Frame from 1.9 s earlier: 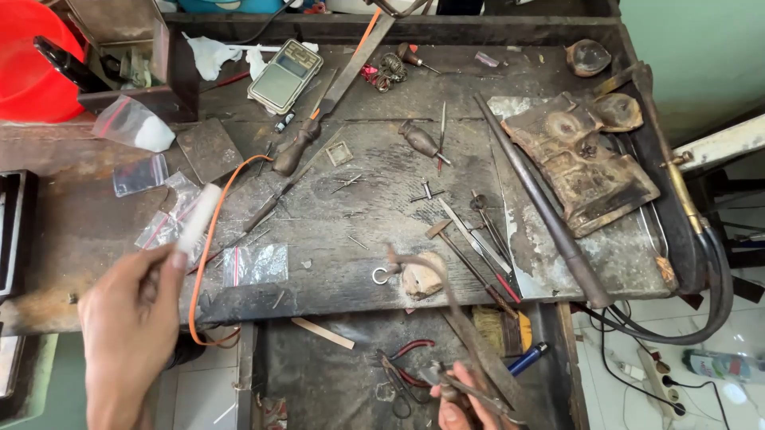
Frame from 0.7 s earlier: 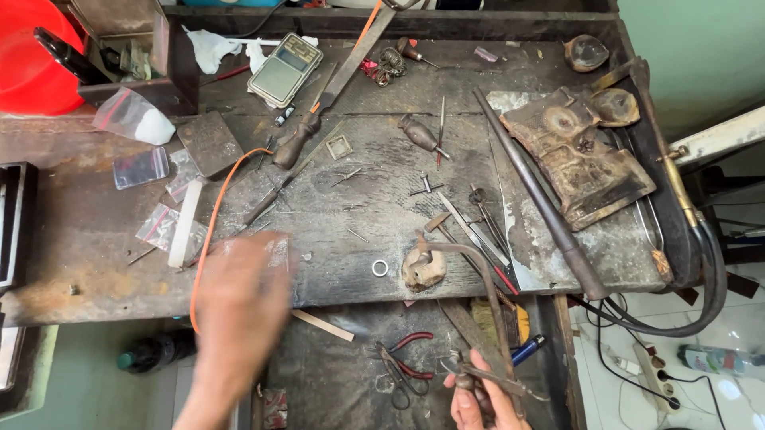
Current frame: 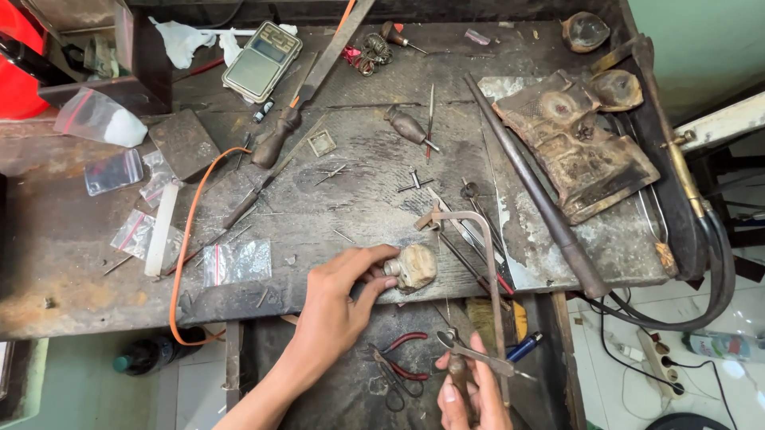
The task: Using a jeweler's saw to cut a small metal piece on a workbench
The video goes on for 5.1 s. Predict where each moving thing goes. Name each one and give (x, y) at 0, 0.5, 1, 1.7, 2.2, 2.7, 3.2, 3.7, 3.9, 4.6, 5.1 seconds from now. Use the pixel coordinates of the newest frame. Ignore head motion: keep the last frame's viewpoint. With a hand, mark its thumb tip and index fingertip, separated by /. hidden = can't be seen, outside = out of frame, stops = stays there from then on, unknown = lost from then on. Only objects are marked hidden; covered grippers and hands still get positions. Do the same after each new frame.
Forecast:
jeweler's saw: (480, 294) (431, 285) (414, 277) (412, 275) (412, 274) (405, 279) (411, 293) (434, 317) (438, 300) (415, 280) (413, 280)
left hand: (394, 279)/(397, 256) (391, 281)/(391, 268) (386, 280)/(389, 276) (386, 278)/(386, 281) (385, 279)/(386, 282) (384, 278)/(384, 283) (382, 278)/(381, 287) (383, 279)/(385, 277) (376, 279)/(388, 264) (389, 284)/(390, 275) (388, 281)/(382, 287)
right hand: (448, 387)/(472, 336) (426, 355)/(422, 334) (412, 344)/(412, 326) (409, 346)/(412, 325) (410, 347)/(411, 327) (405, 347)/(406, 328) (410, 362)/(410, 345) (424, 383)/(416, 366) (429, 365)/(428, 346) (417, 352)/(415, 334) (411, 351)/(412, 332)

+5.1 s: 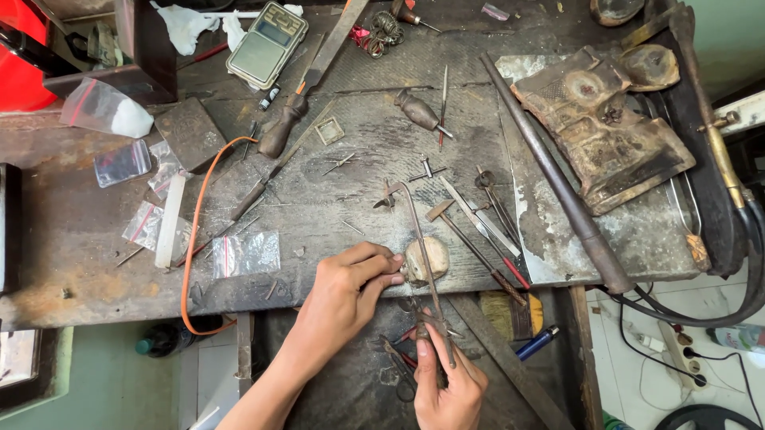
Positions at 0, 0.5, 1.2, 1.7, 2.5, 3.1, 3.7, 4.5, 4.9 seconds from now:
jeweler's saw: (427, 272) (426, 271) (414, 276) (417, 276) (413, 283) (428, 320) (467, 298) (450, 294) (425, 277)
left hand: (401, 274)/(394, 280) (399, 272)/(396, 278) (401, 272)/(396, 279) (400, 272)/(395, 278) (399, 270)/(395, 281) (400, 271)/(387, 286) (395, 269)/(398, 255) (411, 285)/(401, 268) (395, 275)/(399, 273)
right hand: (425, 345)/(426, 326) (423, 344)/(424, 325) (418, 345)/(421, 331) (416, 343)/(421, 324) (414, 349)/(421, 336) (422, 386)/(422, 370) (453, 362)/(452, 341) (444, 361)/(443, 342) (430, 350)/(427, 330)

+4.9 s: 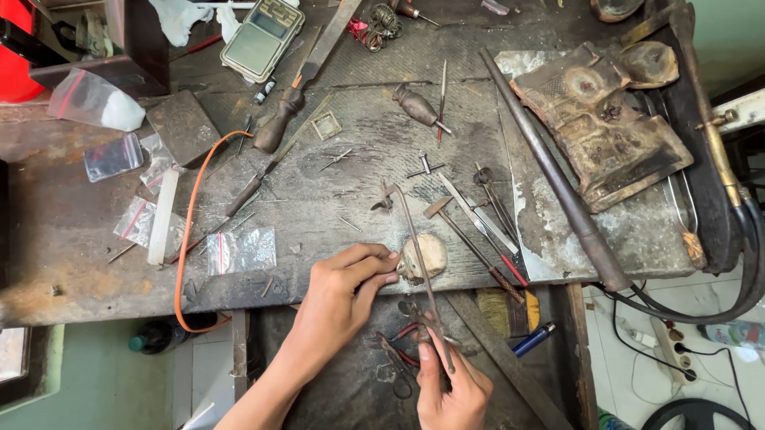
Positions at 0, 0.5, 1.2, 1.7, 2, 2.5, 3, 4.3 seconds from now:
jeweler's saw: (423, 275) (423, 264) (423, 262) (423, 261) (423, 261) (420, 262) (400, 265) (404, 298)
right hand: (428, 348)/(425, 328) (418, 339)/(421, 319) (417, 338)/(420, 316) (418, 337)/(420, 316) (418, 338)/(420, 315) (416, 337)/(420, 315) (409, 335)/(416, 308) (415, 377)/(421, 342)

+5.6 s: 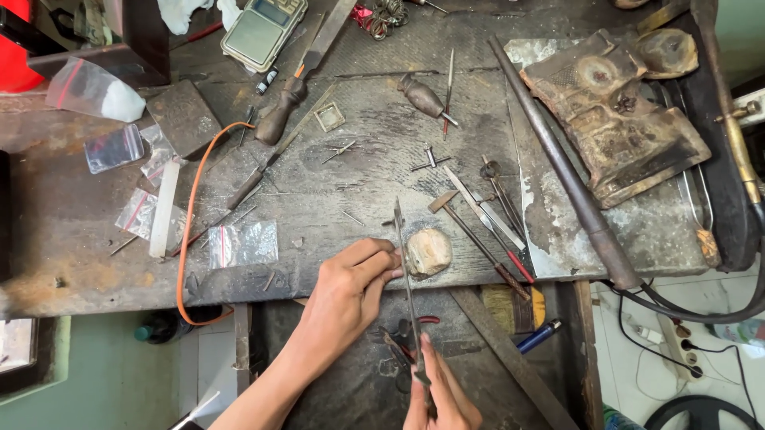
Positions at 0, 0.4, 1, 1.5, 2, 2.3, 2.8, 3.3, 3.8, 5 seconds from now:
jeweler's saw: (409, 296) (404, 289) (410, 298) (408, 284) (412, 301) (416, 302) (434, 302) (437, 293) (437, 272) (427, 267)
left hand: (397, 266)/(398, 273) (396, 266)/(392, 277) (398, 265)/(400, 271) (399, 268)/(400, 272) (400, 265)/(399, 271) (400, 266)/(396, 275) (399, 266)/(394, 274) (411, 267)/(405, 247) (410, 269)/(407, 254) (396, 265)/(400, 269)
right hand: (415, 367)/(424, 340) (412, 361)/(419, 333) (410, 381)/(421, 343) (416, 356)/(421, 327) (414, 381)/(422, 346) (420, 380)/(422, 346) (436, 373)/(436, 348) (440, 362)/(443, 342) (434, 351)/(431, 329) (422, 343)/(420, 323)

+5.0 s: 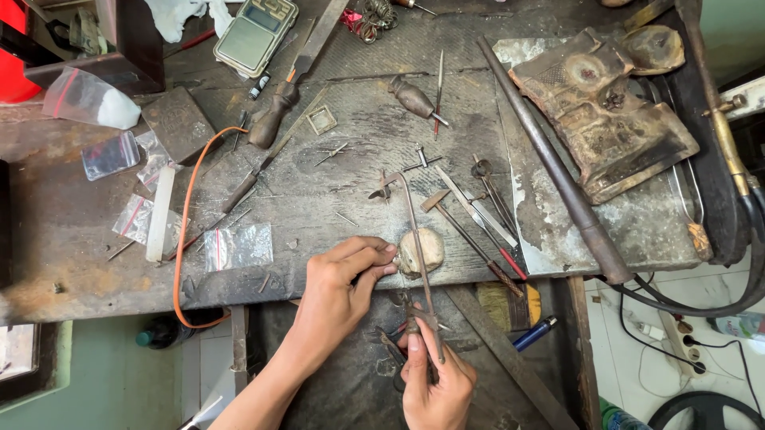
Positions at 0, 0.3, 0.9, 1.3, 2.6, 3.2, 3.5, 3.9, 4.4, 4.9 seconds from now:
jeweler's saw: (421, 265) (393, 272) (392, 286) (395, 294) (398, 281) (397, 299) (398, 300) (399, 304) (447, 308) (487, 307)
left hand: (389, 263)/(393, 267) (386, 264)/(391, 268) (386, 264)/(388, 269) (386, 263)/(390, 269) (389, 262)/(388, 270) (390, 263)/(391, 269) (386, 265)/(385, 273) (386, 262)/(385, 270) (391, 264)/(393, 263) (385, 263)/(386, 248)
right hand: (416, 341)/(414, 320) (413, 341)/(411, 310) (415, 352)/(410, 323) (419, 364)/(413, 333) (413, 354)/(411, 319) (411, 376)/(412, 335) (407, 390)/(412, 337) (410, 389)/(418, 335) (433, 376)/(435, 343) (452, 379)/(463, 341)

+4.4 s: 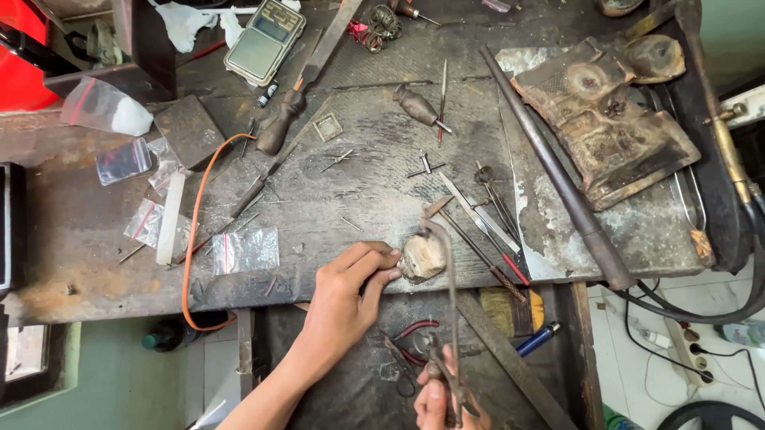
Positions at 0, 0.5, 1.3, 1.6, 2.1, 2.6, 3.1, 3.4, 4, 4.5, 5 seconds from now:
jeweler's saw: (449, 313) (490, 312) (492, 312) (491, 312) (490, 312) (492, 312) (489, 310) (479, 311) (422, 320) (448, 315) (478, 315)
white wax stick: (170, 219) (170, 219) (170, 219) (170, 219) (170, 219) (170, 219) (164, 219) (173, 231) (339, 298) (212, 215) (214, 218)
small silver ring: (399, 264) (394, 262) (381, 265) stops
left hand: (394, 269)/(397, 268) (388, 268)/(389, 253) (381, 343)/(407, 340) (426, 358)/(422, 328) (413, 348)/(416, 319) (335, 300)/(330, 252) (172, 235)/(155, 230) (172, 270)/(173, 261) (323, 317)/(346, 300) (211, 225)/(195, 202) (379, 274)/(386, 254)
right hand: (436, 381)/(438, 348) (455, 384)/(466, 346) (456, 382)/(472, 348) (455, 384)/(469, 348) (455, 382)/(467, 347) (454, 382)/(465, 348) (453, 380)/(461, 347) (444, 381)/(450, 350) (419, 388)/(421, 360) (434, 379)/(429, 353) (437, 385)/(452, 354)

